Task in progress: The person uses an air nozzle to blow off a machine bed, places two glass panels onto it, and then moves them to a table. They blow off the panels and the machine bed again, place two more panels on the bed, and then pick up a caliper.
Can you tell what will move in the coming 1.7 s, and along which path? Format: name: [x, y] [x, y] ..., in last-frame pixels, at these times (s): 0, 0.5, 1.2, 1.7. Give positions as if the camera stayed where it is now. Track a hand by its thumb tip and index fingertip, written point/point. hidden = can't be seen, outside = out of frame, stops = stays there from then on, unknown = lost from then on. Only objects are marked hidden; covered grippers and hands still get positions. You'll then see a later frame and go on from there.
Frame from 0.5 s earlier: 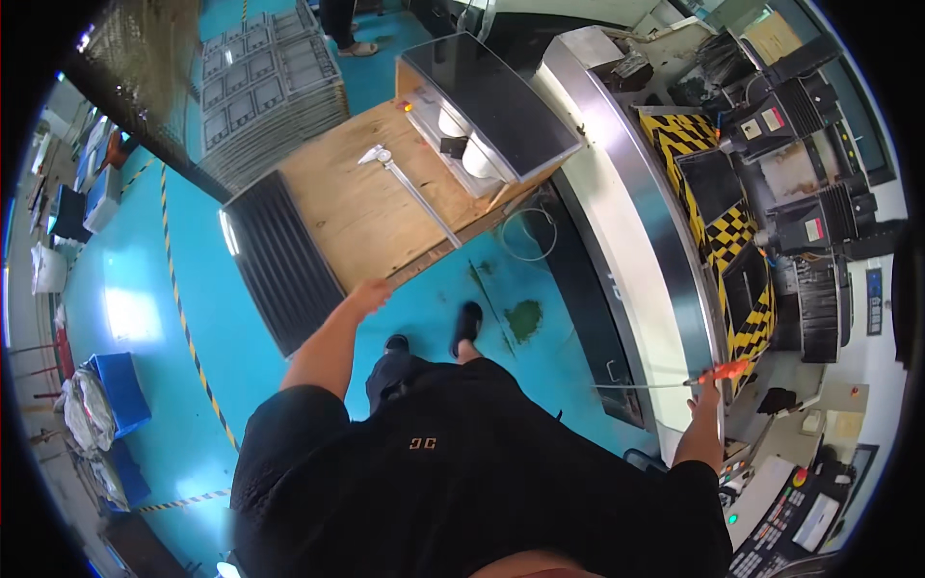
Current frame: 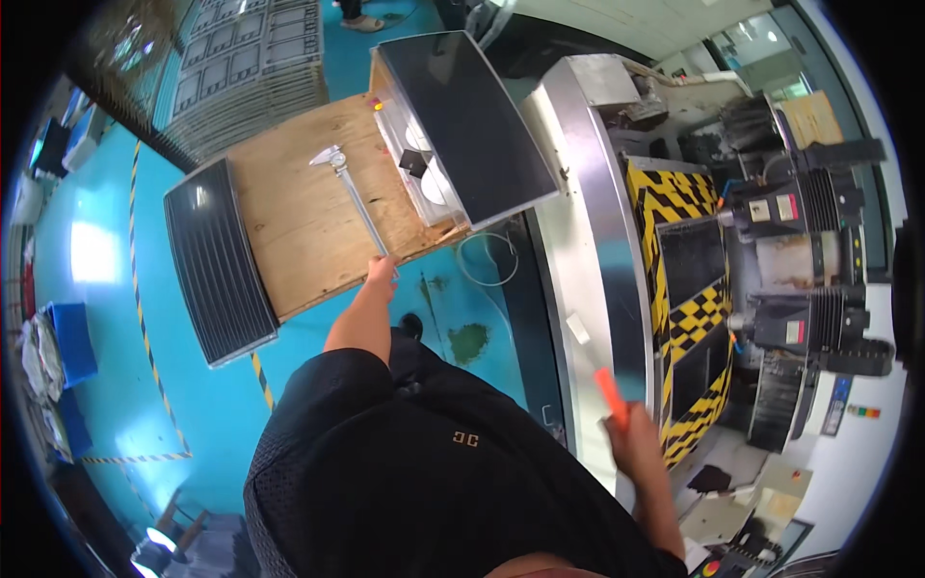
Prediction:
silver metal caliper: [356, 197] [335, 218] [203, 450] [173, 493]
orange air nozzle gun: [610, 392] [500, 345] [722, 367] hidden
left hand: [399, 258]/[392, 256] [341, 270]/[348, 285] [231, 506]/[251, 513] [213, 537]/[226, 543]
right hand: [609, 422]/[624, 411] [501, 363]/[513, 361] [708, 366]/[699, 357] [288, 415]/[283, 400]

